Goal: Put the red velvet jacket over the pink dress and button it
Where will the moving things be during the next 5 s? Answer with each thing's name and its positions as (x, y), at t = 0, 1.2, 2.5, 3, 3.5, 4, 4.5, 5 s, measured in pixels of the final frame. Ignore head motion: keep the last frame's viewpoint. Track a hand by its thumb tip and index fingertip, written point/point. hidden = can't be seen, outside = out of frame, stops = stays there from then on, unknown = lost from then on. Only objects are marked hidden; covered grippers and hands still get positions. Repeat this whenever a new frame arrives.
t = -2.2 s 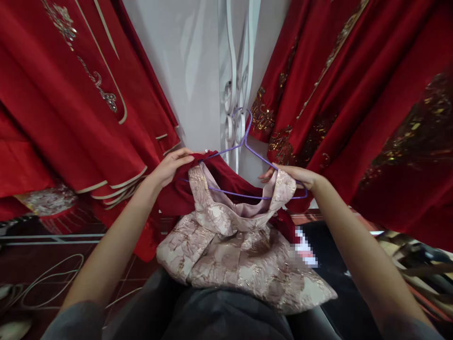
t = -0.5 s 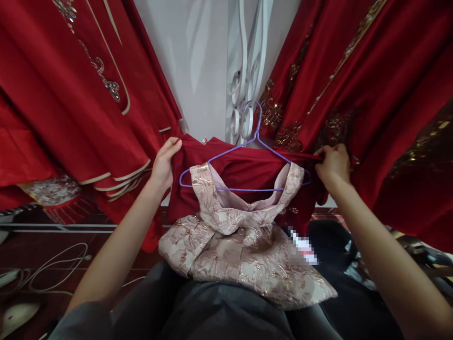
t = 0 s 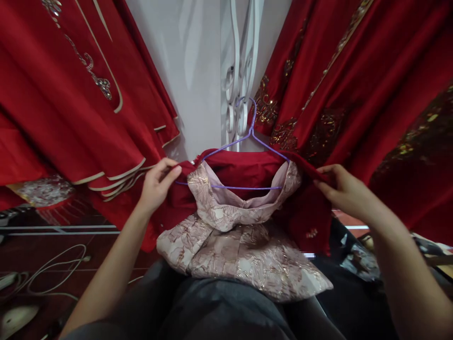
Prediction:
red velvet jacket: (242, 174) (240, 169) (234, 186) stops
left hand: (182, 169)/(180, 170) (134, 156)/(139, 149) (235, 201)/(229, 192) (238, 206)/(237, 194) (236, 203)/(238, 192) (241, 192)/(240, 193) (241, 195)/(242, 197) (238, 193)/(244, 191)
right hand: (313, 181)/(315, 173) (274, 187)/(279, 185) (246, 194)/(248, 189) (249, 192)/(250, 188) (248, 190)/(249, 187) (247, 189)/(247, 186) (246, 193)/(246, 183) (248, 202)/(243, 177)

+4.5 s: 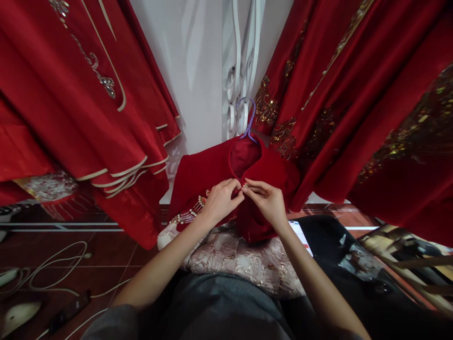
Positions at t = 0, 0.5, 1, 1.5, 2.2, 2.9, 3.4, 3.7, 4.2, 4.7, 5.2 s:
left hand: (241, 192)/(242, 194) (238, 190)/(243, 189) (237, 191)/(244, 196) (229, 216)/(230, 209) (232, 214)/(231, 214) (210, 202)/(202, 193) (212, 196)/(209, 196) (215, 198)/(211, 194) (210, 199)/(209, 197) (209, 213)/(213, 208) (207, 220)/(210, 207)
right hand: (245, 190)/(245, 181) (248, 200)/(243, 175) (255, 199)/(252, 188) (228, 225)/(231, 216) (235, 220)/(237, 216) (227, 205)/(231, 200) (217, 203)/(216, 198) (215, 197)/(214, 194) (219, 198)/(215, 194) (231, 223)/(230, 216) (232, 220)/(231, 214)

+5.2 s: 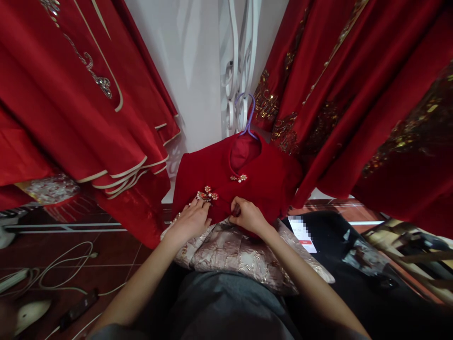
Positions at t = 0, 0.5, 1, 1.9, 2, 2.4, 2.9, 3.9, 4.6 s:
left hand: (209, 219)/(211, 206) (207, 221)/(209, 220) (214, 224)/(214, 221) (214, 222)/(215, 220) (213, 222)/(215, 221) (210, 223)/(214, 220) (216, 225)/(214, 221) (210, 191)/(213, 191) (216, 192)/(219, 196)
right hand: (234, 219)/(233, 212) (240, 224)/(239, 219) (226, 222)/(228, 218) (219, 217)/(217, 217) (219, 218)/(217, 217) (222, 219)/(220, 217) (229, 212)/(227, 213) (239, 225)/(236, 222) (243, 220)/(241, 216)

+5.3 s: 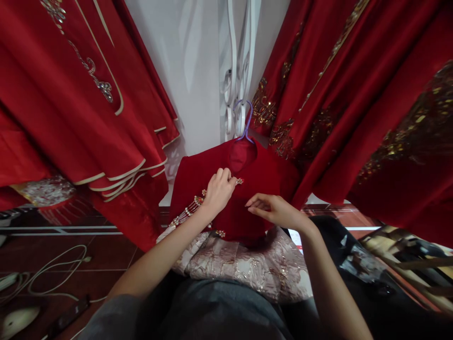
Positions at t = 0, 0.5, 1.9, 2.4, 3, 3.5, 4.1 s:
red velvet jacket: (237, 194) (236, 195) (238, 172) (250, 186) stops
pink brocade dress: (235, 262) (235, 262) (235, 262) (238, 240) (238, 238) (241, 248) (244, 244)
left hand: (235, 183)/(234, 183) (237, 186)/(242, 185) (189, 168)/(183, 172) (190, 172)/(192, 154) (181, 172)/(181, 173) (211, 184)/(210, 185) (221, 184)/(222, 186)
right hand: (250, 210)/(248, 209) (249, 203)/(248, 203) (274, 156)/(282, 167) (286, 166)/(285, 166) (304, 169)/(301, 168) (288, 192)/(286, 193) (316, 180)/(312, 178)

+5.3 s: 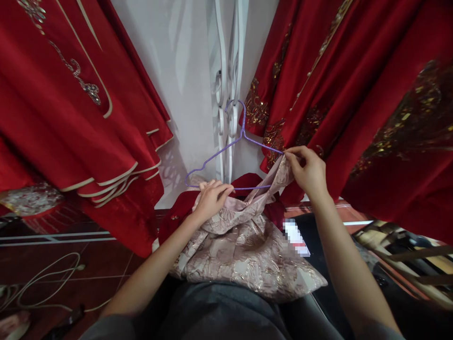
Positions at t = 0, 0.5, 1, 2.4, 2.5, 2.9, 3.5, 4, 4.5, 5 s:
red velvet jacket: (244, 185) (244, 185) (244, 185) (244, 185) (244, 185) (244, 185) (170, 229) (214, 180) (220, 175) (227, 173)
left hand: (232, 189)/(233, 191) (199, 198)/(190, 203) (183, 200)/(180, 205) (165, 181)/(167, 179) (170, 176)/(169, 178) (192, 162)/(185, 168) (185, 213)/(186, 204) (188, 157)/(186, 153) (192, 147)/(187, 145) (191, 144)/(195, 143)
right hand: (289, 153)/(285, 152) (283, 154)/(286, 157) (284, 155)/(285, 157) (283, 156)/(286, 158) (284, 156)/(285, 159) (283, 156)/(285, 159) (282, 156)/(285, 159) (282, 158)/(286, 164) (261, 143)/(256, 166) (255, 156)/(258, 158)

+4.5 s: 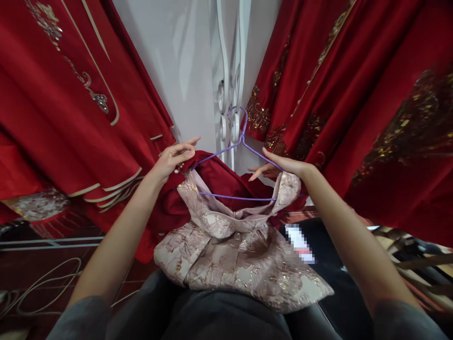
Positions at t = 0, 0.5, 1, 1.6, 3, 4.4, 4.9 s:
red velvet jacket: (223, 181) (228, 178) (235, 174) (238, 178) (231, 191) stops
left hand: (195, 153)/(190, 152) (194, 150)/(198, 149) (201, 168)/(199, 169) (188, 169)/(188, 166) (233, 198)/(228, 192) (236, 199)/(238, 200) (235, 199)/(241, 191)
right hand: (263, 148)/(258, 171) (257, 161)/(260, 163) (281, 160)/(273, 149) (304, 182)/(320, 172) (235, 200)/(240, 192) (242, 197)/(239, 185) (242, 212)/(243, 186)

